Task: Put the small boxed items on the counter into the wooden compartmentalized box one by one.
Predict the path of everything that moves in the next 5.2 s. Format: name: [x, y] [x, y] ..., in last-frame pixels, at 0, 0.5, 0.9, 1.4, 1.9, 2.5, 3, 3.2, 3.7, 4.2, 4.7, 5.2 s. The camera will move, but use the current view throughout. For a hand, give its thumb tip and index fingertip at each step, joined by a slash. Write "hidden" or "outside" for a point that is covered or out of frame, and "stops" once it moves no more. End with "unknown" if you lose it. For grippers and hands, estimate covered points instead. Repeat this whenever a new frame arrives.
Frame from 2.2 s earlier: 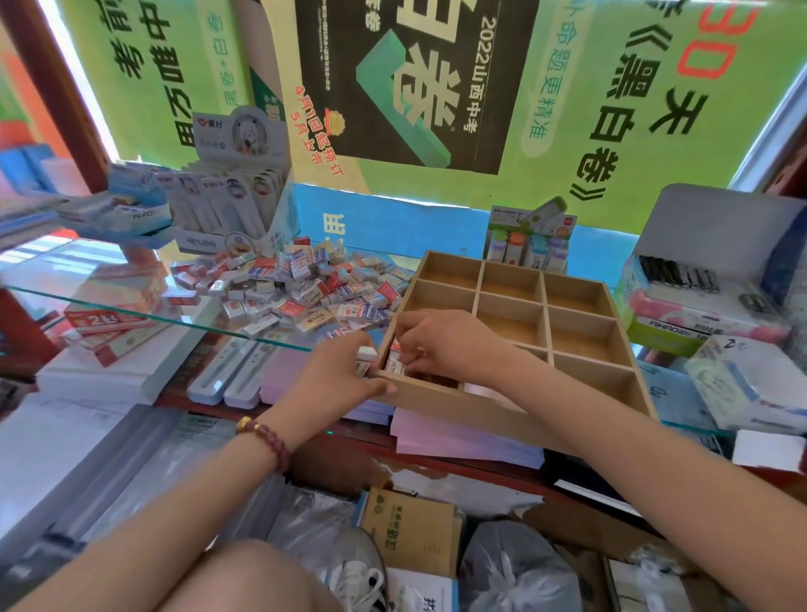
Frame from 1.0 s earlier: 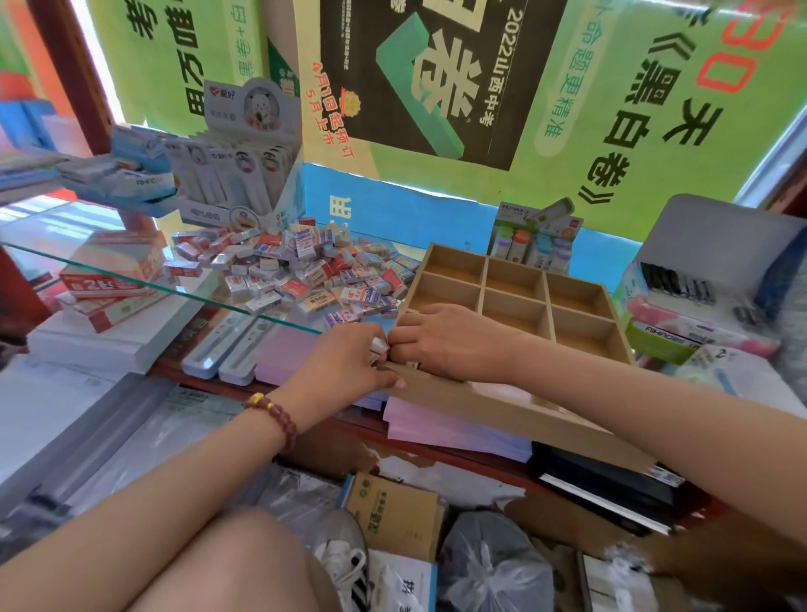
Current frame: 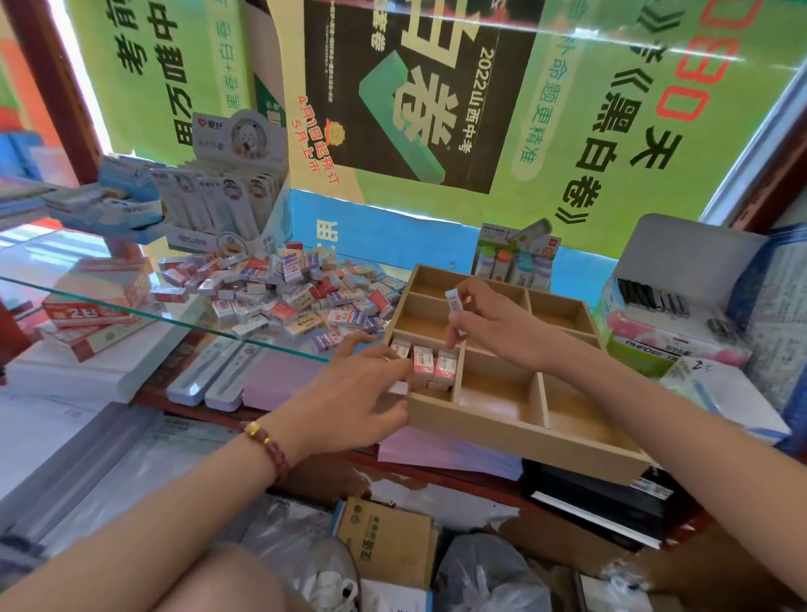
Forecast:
small red and white boxed eraser: [454, 302] [460, 341] [445, 327] [404, 376] [484, 345] [473, 381] [472, 378] [470, 388] stops
small red and white boxed eraser: hidden hidden hidden [345, 344] [368, 367] [432, 385] [428, 348] [455, 354] [478, 363] [472, 371] stops
left hand: [409, 397]/[413, 386] [427, 357]/[396, 377] [381, 305]/[383, 341] [358, 335]/[351, 353] [386, 384]/[382, 367] [451, 394]/[447, 397] [438, 359]/[450, 353] [466, 367]/[473, 314] [432, 354]/[448, 342] [413, 359]/[432, 358] [343, 298]/[364, 296] [293, 331]/[315, 331]
right hand: [445, 314]/[443, 304] [449, 351]/[454, 342] [439, 342]/[440, 322] [400, 377]/[393, 352] [473, 350]/[480, 336] [474, 382]/[504, 384] [468, 380]/[479, 343] [449, 400]/[449, 324] [468, 372]/[466, 333] [469, 384]/[469, 352] [403, 288]/[405, 279] [380, 277]/[387, 270]

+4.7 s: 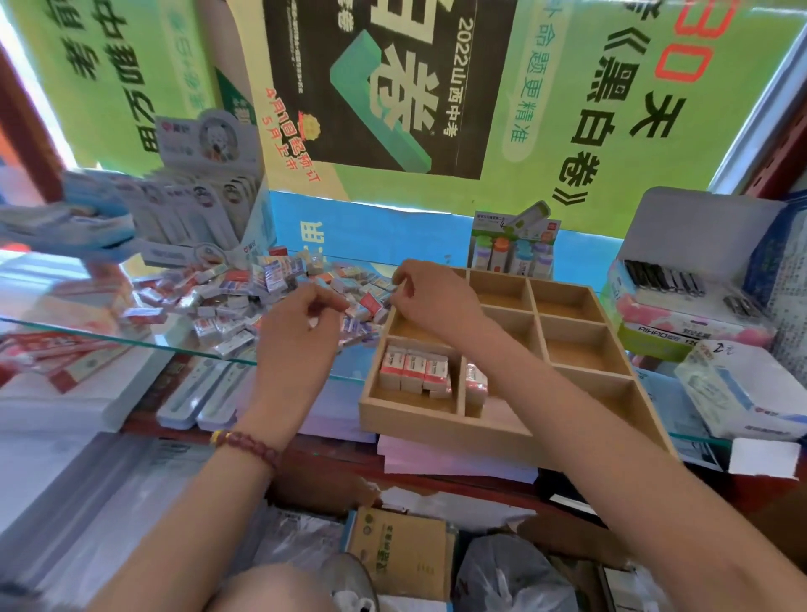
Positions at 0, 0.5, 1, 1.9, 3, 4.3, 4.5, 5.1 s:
small red and white boxed eraser: hidden [364, 283] [222, 358] [213, 363] [390, 336] [450, 348] [464, 343] [472, 337]
small red and white boxed eraser: hidden hidden [279, 337] [207, 351] hidden [456, 344] [481, 339] [507, 373]
small red and white boxed eraser: hidden hidden hidden [218, 338] [468, 319] [498, 389] [499, 396] [499, 396]
left hand: [324, 308]/[347, 304] [274, 347]/[297, 346] [228, 344]/[250, 327] [224, 332]/[222, 327] [400, 340]/[410, 326] [468, 355]/[462, 325] [489, 347]/[475, 328] [469, 335]/[469, 321]
right hand: [391, 290]/[393, 279] [366, 278]/[374, 270] [284, 342]/[241, 335] [226, 331]/[216, 332] [467, 329]/[445, 299] [486, 402]/[496, 368] [469, 396]/[490, 310] [503, 392]/[495, 349]

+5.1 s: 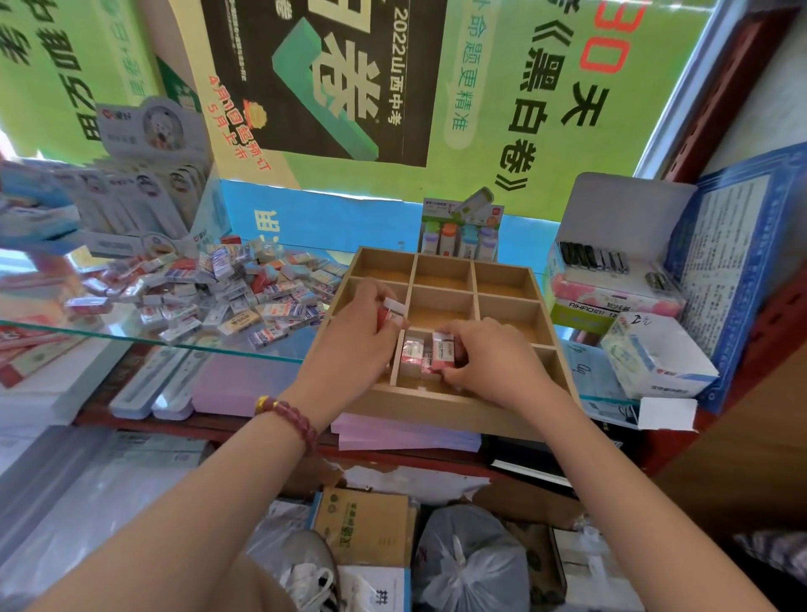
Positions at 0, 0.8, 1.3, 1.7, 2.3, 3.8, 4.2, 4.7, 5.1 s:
small red and white boxed eraser: [392, 312] [445, 331] [460, 364] [457, 365] [453, 372] stops
small red and white boxed eraser: hidden hidden hidden hidden hidden [227, 312] [203, 304] [214, 301] [288, 286]
left hand: [399, 313]/[399, 299] [437, 327]/[429, 297] [426, 369]/[421, 368] [404, 353]/[412, 353] [271, 343]/[286, 352] [242, 314]/[234, 276] [214, 307]/[199, 287] [224, 310]/[213, 295] [289, 292]/[296, 280]
right hand: [436, 366]/[431, 328] [429, 351]/[437, 311] [448, 372]/[452, 355] [445, 379]/[448, 343] [450, 371]/[447, 358] [200, 293]/[243, 302] [319, 249]/[292, 240] [308, 251]/[303, 236] [308, 257]/[293, 223]

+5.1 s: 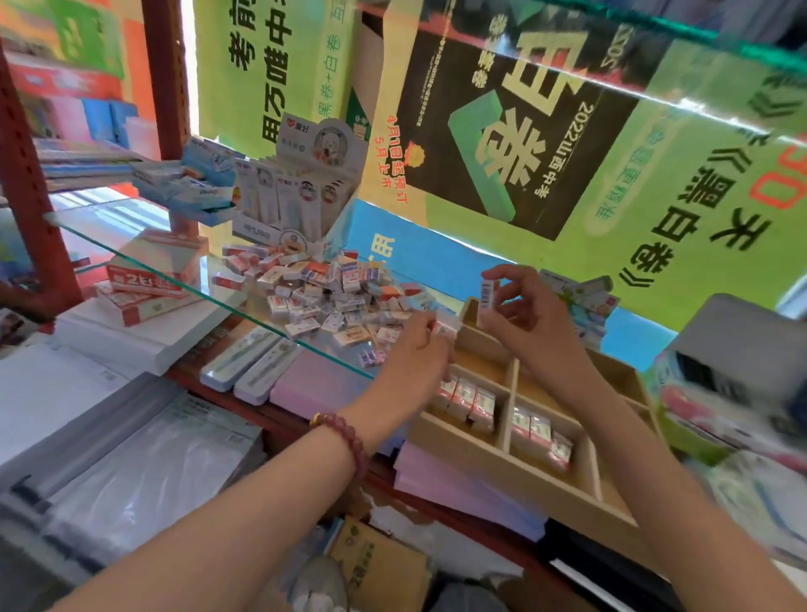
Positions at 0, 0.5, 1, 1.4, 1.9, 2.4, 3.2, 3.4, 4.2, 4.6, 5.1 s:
small red and white boxed eraser: [444, 328] [582, 389] [617, 417] [592, 439] [579, 441] [575, 444] [570, 449] [571, 451] [579, 460] hidden hidden
small red and white boxed eraser: [487, 294] [599, 409] hidden hidden hidden [557, 414] [564, 411] [562, 418] [568, 407] [464, 403] [465, 378]
left hand: [446, 335]/[450, 324] [591, 381]/[594, 398] [563, 437]/[593, 443] [552, 438]/[573, 437] [549, 451]/[549, 396] [529, 509]/[546, 401] [508, 483]/[536, 404] [508, 483]/[535, 407] [466, 454]/[487, 371] [438, 429]/[440, 367] [460, 397]/[458, 381]
right hand: [479, 310]/[481, 277] [564, 437]/[579, 380] [598, 427]/[618, 400] [575, 451]/[589, 406] [566, 458]/[567, 409] [541, 412]/[574, 396] [545, 406]/[581, 409] [541, 418]/[582, 415] [547, 421]/[562, 386] [461, 400]/[448, 359] [486, 377]/[461, 366]

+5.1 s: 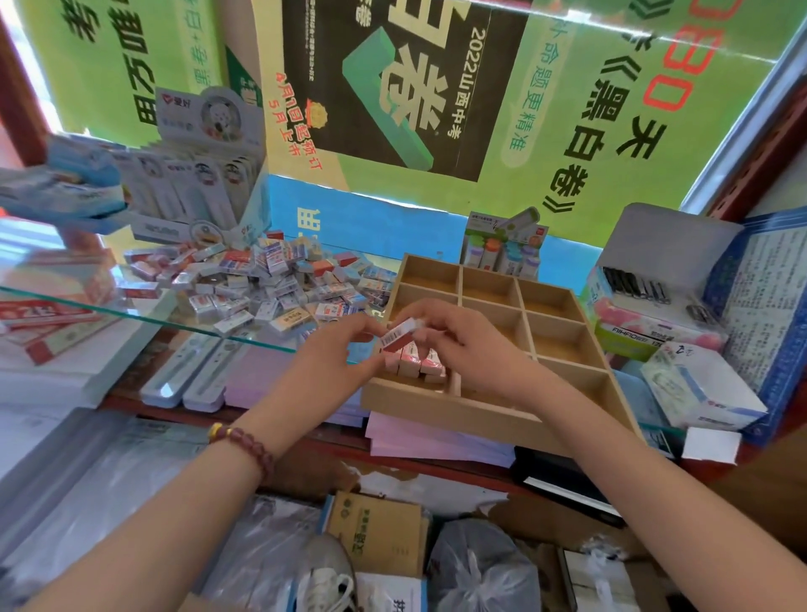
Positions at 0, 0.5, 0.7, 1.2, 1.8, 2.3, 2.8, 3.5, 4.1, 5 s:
small red and white boxed eraser: [398, 334] [412, 334] [407, 350] [401, 364] [393, 361] [385, 365] stops
left hand: [397, 353]/[392, 338] [417, 343]/[399, 334] [421, 364]/[398, 357] [400, 397]/[395, 347] [398, 397]/[391, 340] [398, 396]/[393, 345] [398, 396]/[391, 352] [399, 395]/[391, 337] stops
right hand: [419, 328]/[393, 323] [418, 338]/[413, 316] [405, 345]/[397, 335] [397, 353]/[399, 348] [380, 362]/[399, 368] [397, 375]/[392, 379] [382, 373]/[383, 376] [425, 369]/[396, 390] [432, 372]/[393, 390] [401, 363]/[393, 348]

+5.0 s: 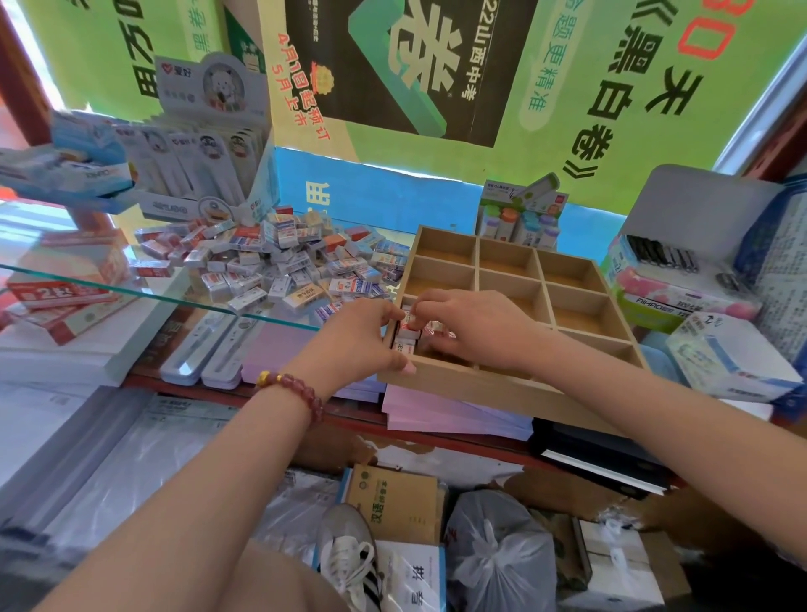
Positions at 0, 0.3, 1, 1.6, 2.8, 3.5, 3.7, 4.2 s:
small red and white boxed eraser: hidden hidden hidden hidden [304, 270] [290, 272] [282, 273] [353, 295]
small red and white boxed eraser: hidden hidden hidden hidden hidden hidden [366, 223] [397, 272]
left hand: [417, 366]/[404, 309] [417, 365]/[406, 309] [418, 367]/[407, 307] [314, 310]/[325, 301] [318, 268]/[319, 247] [303, 267]/[301, 243] [295, 269]/[294, 247] [378, 307]/[380, 264]
right hand: [418, 337]/[409, 322] [409, 332]/[400, 311] [424, 258]/[418, 263] [349, 230]/[350, 215] [363, 234]/[345, 211] [364, 226]/[360, 221] [368, 227]/[358, 225] [398, 290]/[391, 256]

